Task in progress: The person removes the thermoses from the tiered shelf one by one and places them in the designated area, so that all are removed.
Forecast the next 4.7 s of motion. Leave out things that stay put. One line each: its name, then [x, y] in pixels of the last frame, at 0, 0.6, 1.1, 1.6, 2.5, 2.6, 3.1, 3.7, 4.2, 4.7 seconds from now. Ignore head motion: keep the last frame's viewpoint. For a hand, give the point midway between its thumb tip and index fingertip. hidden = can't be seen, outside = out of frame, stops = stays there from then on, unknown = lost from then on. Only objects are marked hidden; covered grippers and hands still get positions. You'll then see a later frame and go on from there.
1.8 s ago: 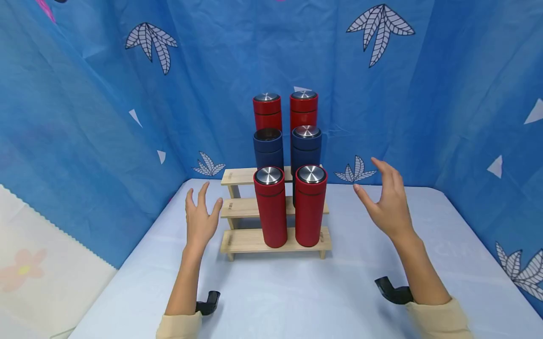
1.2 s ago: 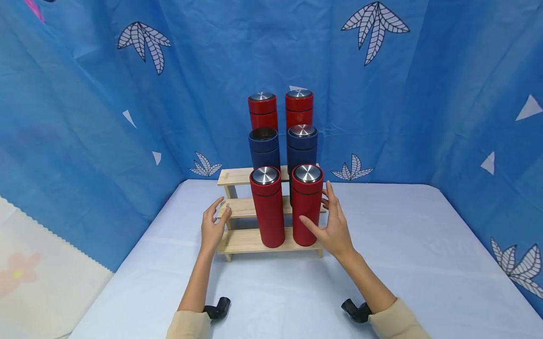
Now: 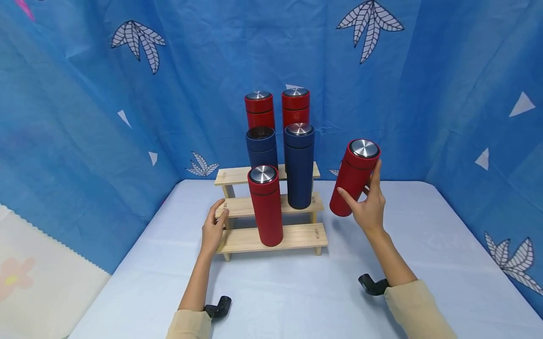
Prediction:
red thermos with silver top: [353, 177] [342, 184] stops
red thermos with silver top: [267, 207] [267, 207] [267, 207] [267, 207] [267, 206] [267, 206] [273, 211] [324, 194] [380, 178] [377, 191]
right hand: [360, 179] [347, 180] [346, 182] [357, 183] [272, 207] [270, 209] [276, 215] [327, 200] [382, 183] [382, 192]

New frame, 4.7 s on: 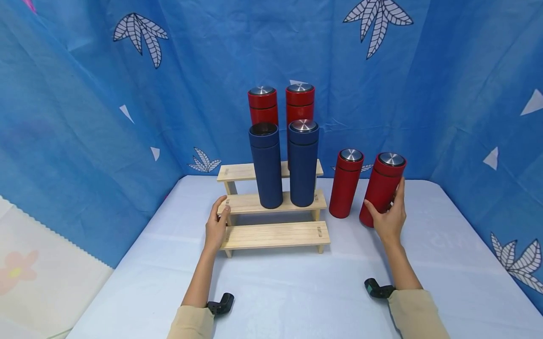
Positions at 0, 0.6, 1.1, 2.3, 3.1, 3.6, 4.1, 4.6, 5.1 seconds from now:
blue thermos with silver top: [303, 164] [303, 164] [303, 164] [303, 164] [308, 169] [339, 179] [410, 167] [423, 183] [414, 192]
right hand: [387, 191] [384, 188] [385, 187] [322, 162] [312, 171] [345, 183] [416, 172] [430, 185] [422, 193]

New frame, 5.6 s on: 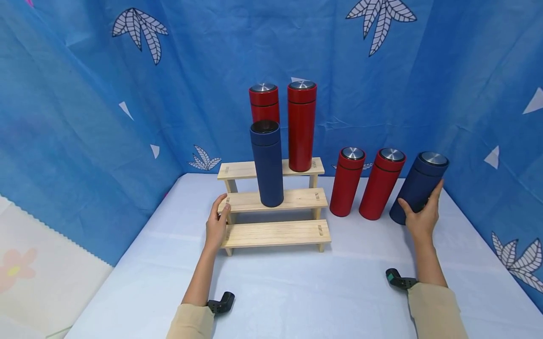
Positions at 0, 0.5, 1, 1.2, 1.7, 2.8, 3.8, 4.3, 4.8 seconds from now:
blue thermos with black top: [268, 164] [268, 164] [268, 164] [268, 164] [268, 164] [275, 170] [379, 185] [438, 203] [433, 213]
right hand: [424, 190] [425, 190] [435, 177] [409, 171] [323, 169] [277, 177] [384, 197] [440, 214] [439, 222]

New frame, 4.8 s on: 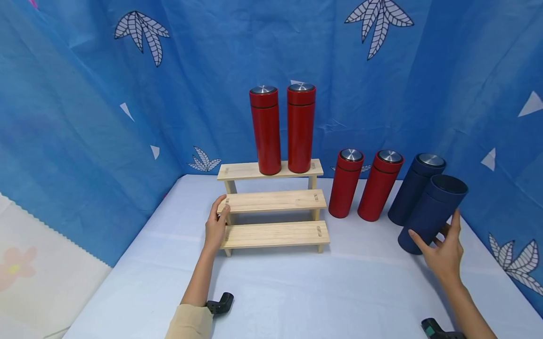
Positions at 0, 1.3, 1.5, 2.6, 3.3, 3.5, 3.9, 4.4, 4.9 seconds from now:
glossy red thermos with silver top: [300, 128] [300, 128] [300, 128] [300, 128] [303, 133] [309, 140] [329, 166] [382, 193] [388, 208]
right hand: [437, 223] [438, 206] [395, 195] [310, 126] [306, 133] [313, 144] [334, 173] [389, 201] [398, 215]

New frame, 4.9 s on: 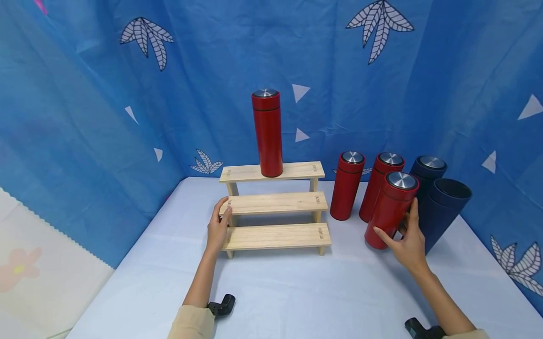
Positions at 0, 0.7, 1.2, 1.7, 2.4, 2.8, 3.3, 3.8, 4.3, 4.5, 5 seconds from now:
glossy red thermos with silver top: [268, 133] [268, 133] [268, 133] [268, 133] [268, 133] [268, 133] [268, 133] [268, 133] [273, 137] [281, 143] [324, 162]
right hand: [399, 217] [398, 221] [397, 220] [398, 221] [407, 206] [356, 183] [291, 135] [272, 125] [276, 134] [284, 141] [331, 164]

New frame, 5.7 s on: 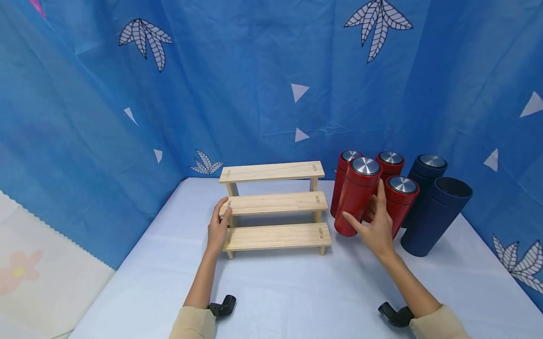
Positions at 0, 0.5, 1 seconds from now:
glossy red thermos with silver top: [356, 196] [351, 207] [351, 209]
right hand: [365, 199] [358, 210] [358, 212]

